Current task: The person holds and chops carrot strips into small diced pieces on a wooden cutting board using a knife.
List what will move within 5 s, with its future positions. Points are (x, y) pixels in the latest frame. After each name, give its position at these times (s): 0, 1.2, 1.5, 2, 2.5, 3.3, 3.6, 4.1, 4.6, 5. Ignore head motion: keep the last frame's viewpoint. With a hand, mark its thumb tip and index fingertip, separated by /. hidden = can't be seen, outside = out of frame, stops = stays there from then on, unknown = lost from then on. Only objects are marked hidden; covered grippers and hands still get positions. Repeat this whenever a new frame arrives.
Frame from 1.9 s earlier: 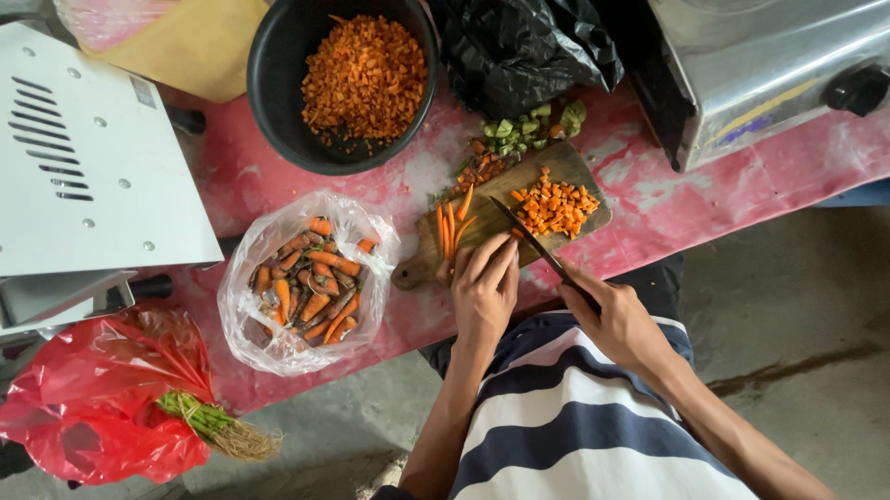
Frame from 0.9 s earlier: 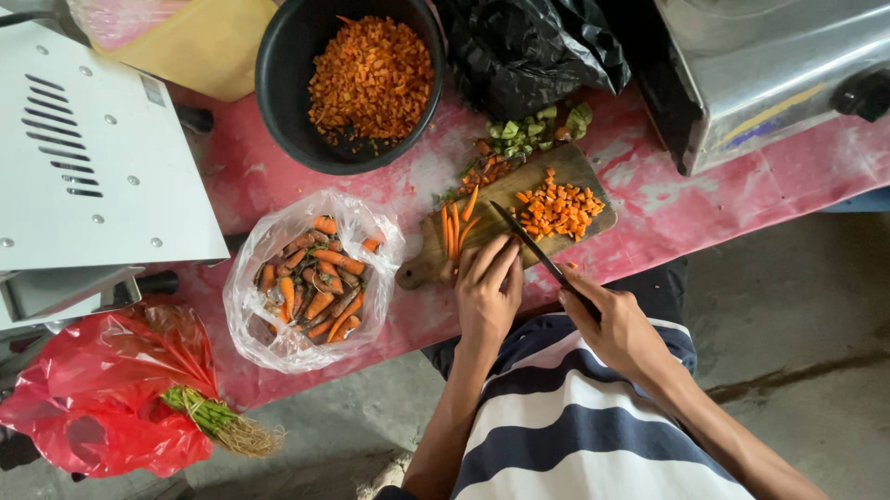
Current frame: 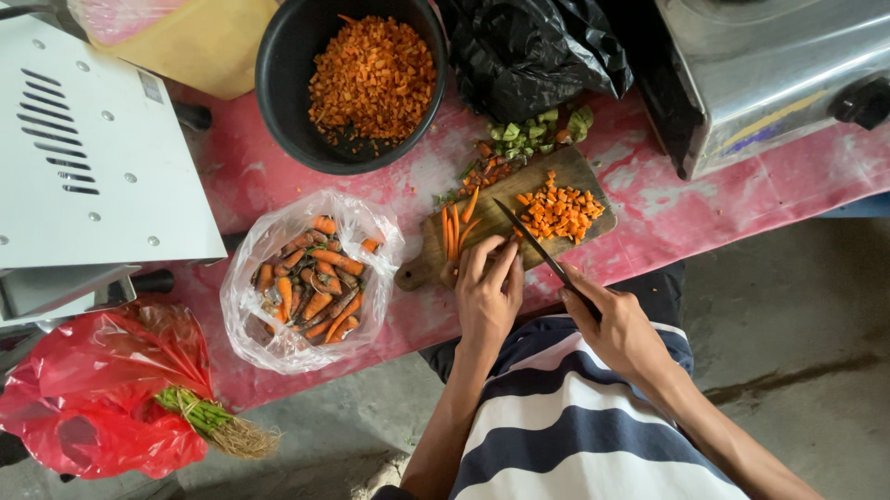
black-handled kitchen knife: (547, 258) (551, 259) (554, 256) (551, 261) (541, 251) (566, 254) (574, 256) (601, 264) (560, 267) (569, 248)
left hand: (517, 257)/(515, 241) (517, 255)/(516, 245) (518, 255)/(515, 242) (517, 254)/(517, 243) (518, 254)/(517, 241) (534, 261)/(555, 222) (516, 235)/(542, 200) (515, 239)/(543, 201) (473, 231)/(462, 207) (472, 205)/(464, 200)
right hand: (567, 300)/(566, 268) (570, 301)/(569, 269) (574, 301)/(572, 269) (571, 303)/(569, 271) (562, 296)/(555, 257) (577, 290)/(578, 251) (596, 299)/(595, 258) (620, 306)/(623, 267) (582, 308)/(582, 279) (587, 293)/(588, 265)

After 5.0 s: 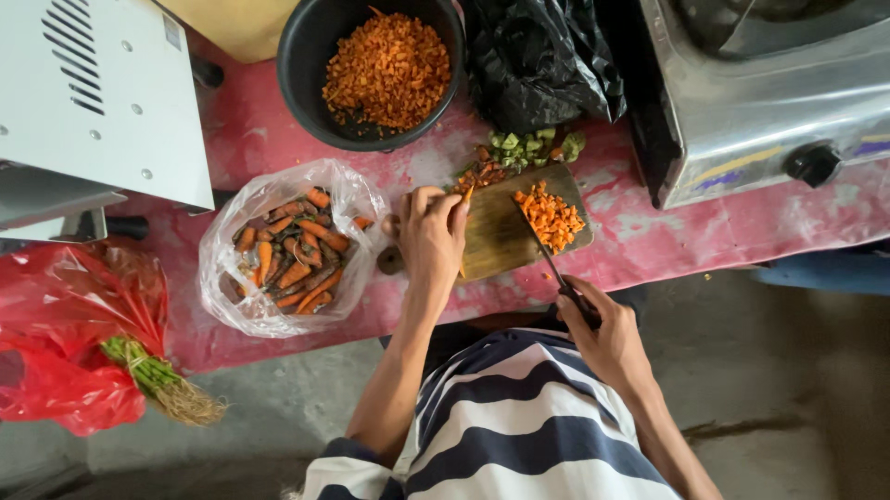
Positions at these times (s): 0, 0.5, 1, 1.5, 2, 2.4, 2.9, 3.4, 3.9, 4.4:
black-handled kitchen knife: (551, 261) (542, 260) (549, 270) (530, 264) (538, 274) (533, 264) (522, 251) (524, 258) (524, 263) (509, 256)
thin carrot strip: (466, 196) (477, 197) (493, 236) (490, 236) (489, 242) (495, 238) (494, 237) (495, 236) (490, 238) (489, 243)
left hand: (468, 204)/(460, 198) (479, 203)/(471, 201) (490, 252)/(492, 240) (485, 257)/(495, 239) (481, 258)/(492, 238) (485, 252)/(492, 238) (485, 266)/(494, 241) (491, 258)/(494, 244) stops
right hand: (562, 304)/(565, 280) (552, 299)/(553, 280) (561, 310)/(563, 285) (547, 308)/(548, 275) (551, 310)/(552, 280) (544, 301)/(544, 271) (532, 290)/(532, 263) (542, 297)/(536, 258) (538, 301)/(536, 267) (523, 291)/(521, 257)

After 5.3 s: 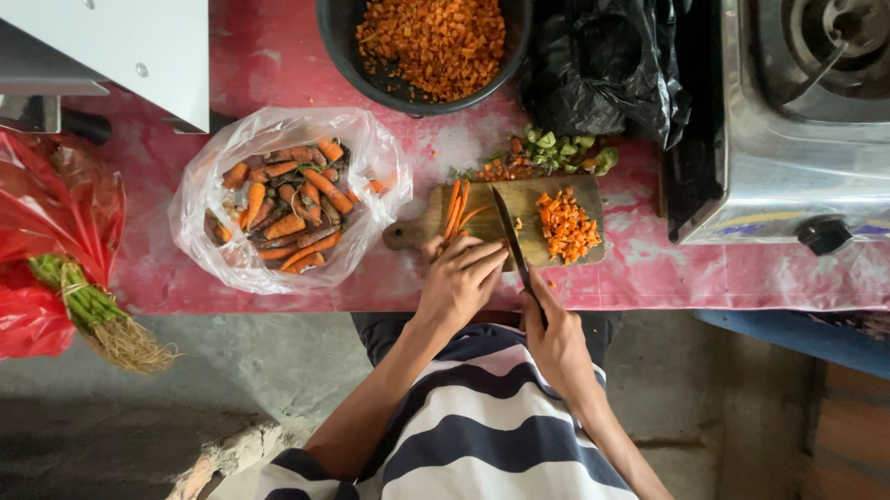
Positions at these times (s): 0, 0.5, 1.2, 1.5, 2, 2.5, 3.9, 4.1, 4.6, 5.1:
black-handled kitchen knife: (520, 260) (531, 267) (527, 263) (552, 267) (555, 265) (568, 282) (547, 287) (538, 273) (542, 282) (537, 268)
left hand: (501, 265)/(506, 252) (498, 269)/(504, 254) (508, 273)/(509, 248) (509, 272)/(519, 247) (512, 285)/(548, 252) (529, 235)/(552, 216) (495, 255)/(510, 243) stops
right hand: (529, 302)/(533, 268) (539, 304)/(540, 273) (532, 303)/(539, 267) (549, 305)/(557, 269) (550, 306)/(563, 268) (569, 328)/(586, 292) (550, 334)/(557, 299) (546, 320)/(552, 282) (548, 324)/(554, 287) (539, 312)/(549, 276)

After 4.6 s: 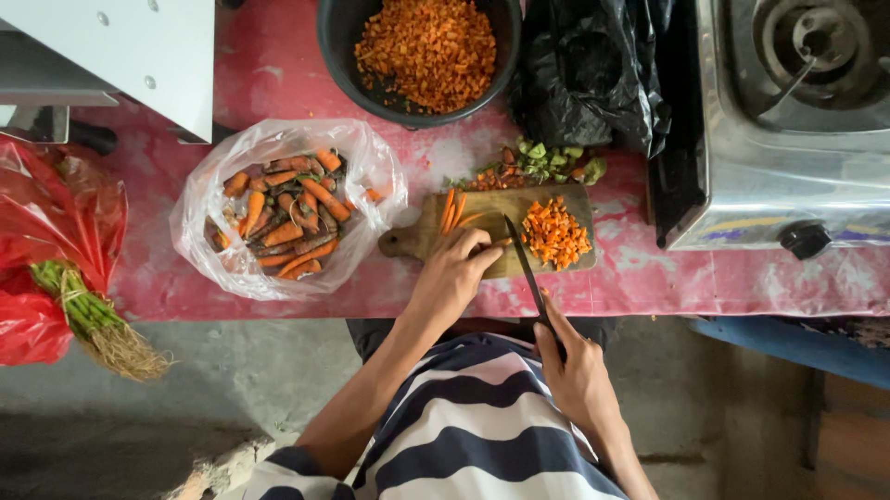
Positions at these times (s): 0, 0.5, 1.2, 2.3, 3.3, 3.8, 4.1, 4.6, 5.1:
black-handled kitchen knife: (534, 286) (529, 273) (519, 268) (524, 278) (540, 282) (533, 282) (529, 272) stops
left hand: (484, 261)/(500, 247) (483, 263)/(502, 246) (490, 257)/(499, 247) (485, 258)/(497, 245) (501, 256)/(502, 242) stops

